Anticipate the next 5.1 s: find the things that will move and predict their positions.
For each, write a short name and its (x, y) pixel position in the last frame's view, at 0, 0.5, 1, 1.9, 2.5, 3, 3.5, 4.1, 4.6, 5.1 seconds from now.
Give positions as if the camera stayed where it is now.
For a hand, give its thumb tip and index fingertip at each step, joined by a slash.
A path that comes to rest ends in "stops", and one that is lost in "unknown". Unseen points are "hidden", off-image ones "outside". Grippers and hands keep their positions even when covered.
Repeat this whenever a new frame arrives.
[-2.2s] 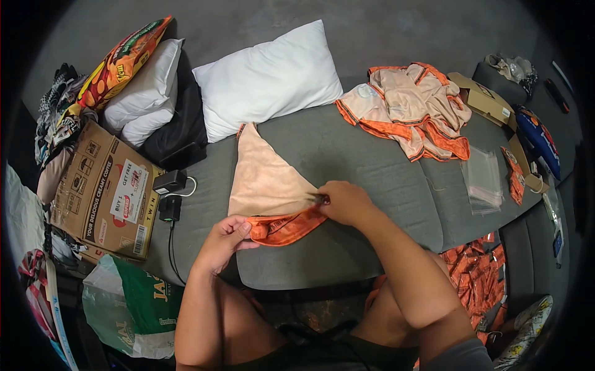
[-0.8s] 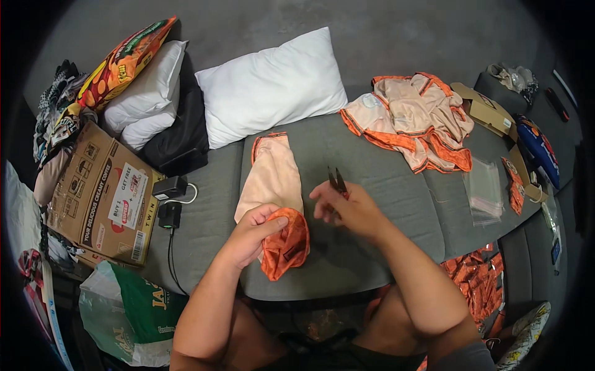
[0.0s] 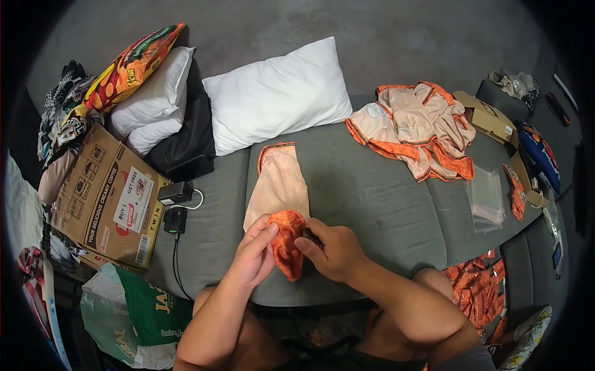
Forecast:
peach and orange fabric sleeve: (280, 204) (281, 204) (280, 204) (280, 204) (279, 205) (280, 205) (280, 210) (292, 229) (286, 227) (308, 273)
small red-handled thread snips: (312, 237) (313, 237) (313, 235) (317, 237) (315, 235) (338, 217) (322, 257) (358, 192) (347, 193) (315, 232)
left hand: (270, 223)/(284, 216) (280, 228)/(289, 227) (279, 229)/(288, 227) (276, 227)/(286, 225) (276, 229)/(286, 225) (272, 227)/(282, 223) (243, 211)/(252, 205) (275, 190)/(274, 187) (277, 157)/(274, 156) (281, 240)/(277, 231)
right hand: (294, 244)/(307, 236) (294, 241)/(307, 232) (296, 240)/(308, 233) (298, 243)/(309, 234) (298, 240)/(314, 237) (320, 217)/(328, 220) (316, 273)/(317, 263) (341, 194)/(343, 197) (340, 197)/(346, 195) (309, 244)/(303, 230)

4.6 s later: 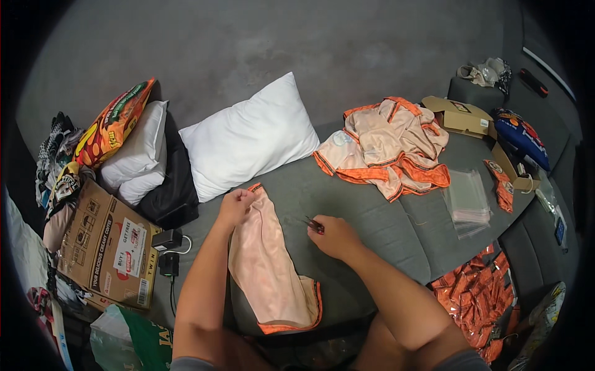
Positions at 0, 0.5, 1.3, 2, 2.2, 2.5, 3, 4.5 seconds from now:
peach and orange fabric sleeve: (267, 262) (282, 304) (281, 306) (274, 299) (275, 303) (272, 301) (268, 306) (270, 308)
small red-handled thread snips: (315, 225) (283, 267) (269, 277) (284, 252) (284, 262) (288, 257) (276, 280) (270, 279)
left hand: (249, 199)/(247, 198) (249, 278)/(245, 271) (248, 298)/(246, 281) (237, 268)/(241, 267) (254, 279)/(259, 283) (251, 273)/(255, 278) (241, 279)/(246, 274) (240, 283)/(245, 278)
right hand: (308, 230)/(315, 227) (278, 278)/(272, 267) (268, 283)/(266, 273) (270, 272)/(286, 267) (270, 277)/(282, 272) (274, 271)/(277, 260) (265, 291)/(267, 277) (263, 285)/(266, 273)

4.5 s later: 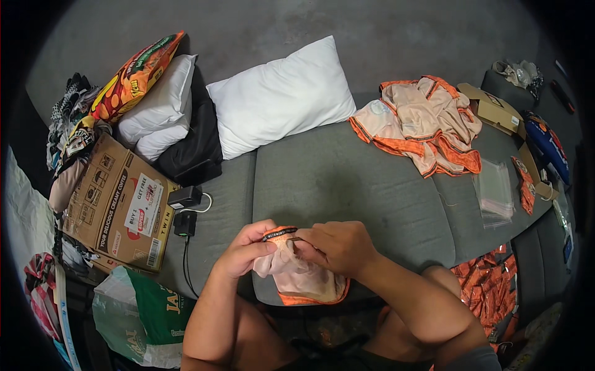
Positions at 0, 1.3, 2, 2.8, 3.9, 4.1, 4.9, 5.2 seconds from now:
peach and orange fabric sleeve: (299, 275) (303, 270) (302, 270) (301, 274) (288, 261) (294, 259) (296, 266) (295, 271)
small red-handled thread snips: (307, 243) (323, 226) (321, 230) (307, 235) (331, 282) (328, 272) (316, 236) (313, 240)
left hand: (273, 245)/(278, 240) (285, 235)/(287, 232) (277, 236)/(280, 232) (278, 235)/(281, 231) (267, 217)/(269, 215) (267, 215)/(273, 212) (270, 217)/(288, 231) (278, 222)/(297, 233)
right hand: (298, 248)/(303, 235) (306, 240)/(306, 240) (312, 236)/(315, 226) (300, 244)/(305, 228) (321, 303)/(320, 302) (329, 341)/(331, 335) (309, 250)/(317, 231) (304, 251)/(316, 235)

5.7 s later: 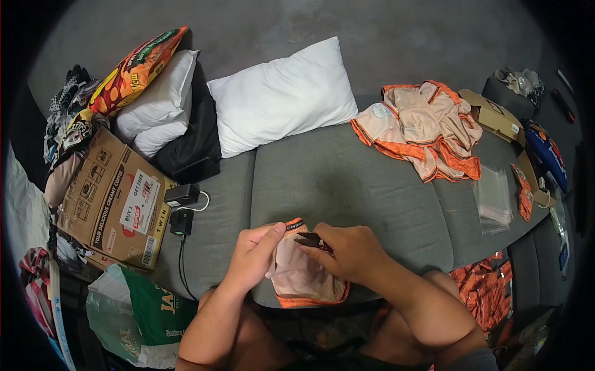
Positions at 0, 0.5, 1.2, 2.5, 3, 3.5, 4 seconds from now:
peach and orange fabric sleeve: (299, 275) (301, 274) (301, 273) (287, 263) (295, 269) stops
small red-handled thread snips: (312, 241) (313, 240) (311, 239) (316, 269) (315, 239) (312, 241) (323, 239)
left hand: (277, 222)/(290, 246) (277, 223)/(288, 248) (276, 223)/(286, 248) (268, 214)/(287, 226) (267, 215)/(286, 233) (272, 220)/(291, 233) (273, 222)/(286, 241)
right hand: (307, 252)/(324, 240) (307, 251)/(326, 239) (307, 249)/(323, 239) (315, 275)/(305, 260) (308, 251)/(314, 229) (306, 249)/(313, 234) (304, 246)/(316, 227)

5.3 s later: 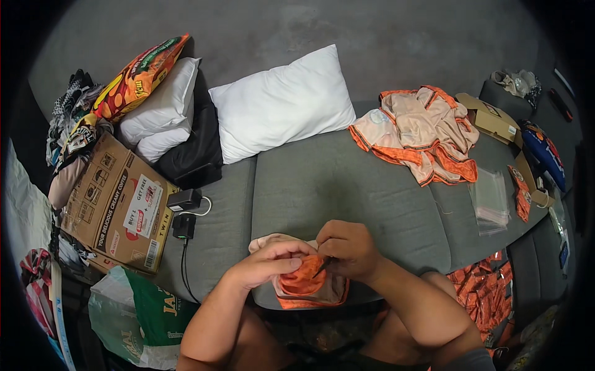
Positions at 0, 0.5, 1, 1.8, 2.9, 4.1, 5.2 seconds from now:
small red-handled thread snips: (326, 262) (335, 243) (324, 241) (323, 234) (336, 233) (321, 250) (322, 250)
left hand: (300, 260)/(313, 255) (274, 244)/(281, 239) (287, 248)/(283, 241) (293, 253)/(291, 245) (295, 256)/(299, 249) (291, 255)/(292, 252) (287, 247)/(288, 245)
right hand: (319, 263)/(327, 255) (314, 259)/(326, 238) (302, 252)/(313, 243) (306, 246)/(303, 248) (315, 239)/(318, 242) (305, 261)/(312, 257) (307, 261)/(317, 253)

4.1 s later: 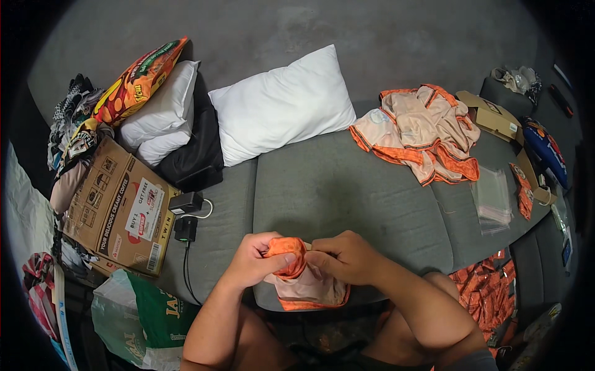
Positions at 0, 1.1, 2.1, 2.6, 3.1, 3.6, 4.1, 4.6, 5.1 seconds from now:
peach and orange fabric sleeve: (306, 282) (301, 281) (307, 281) (305, 283) (304, 269) (292, 256) (285, 239) stops
small red-handled thread snips: (321, 251) (322, 252) (323, 247) (327, 249) (299, 344) (365, 217) (361, 210) stops
left hand: (292, 257)/(293, 253) (287, 249)/(289, 246) (291, 257)/(292, 253) (293, 252)/(294, 250) (272, 233)/(274, 229) (233, 199)/(232, 193) (314, 269)/(307, 265) (250, 207)/(255, 211) (249, 207)/(254, 208)
right hand: (306, 263)/(313, 259) (307, 262)/(317, 255) (307, 253)/(316, 246) (309, 251)/(314, 242) (315, 351)/(315, 348) (356, 238)/(354, 220) (339, 245)/(334, 226) (329, 224)/(322, 221) (328, 217)/(327, 208)

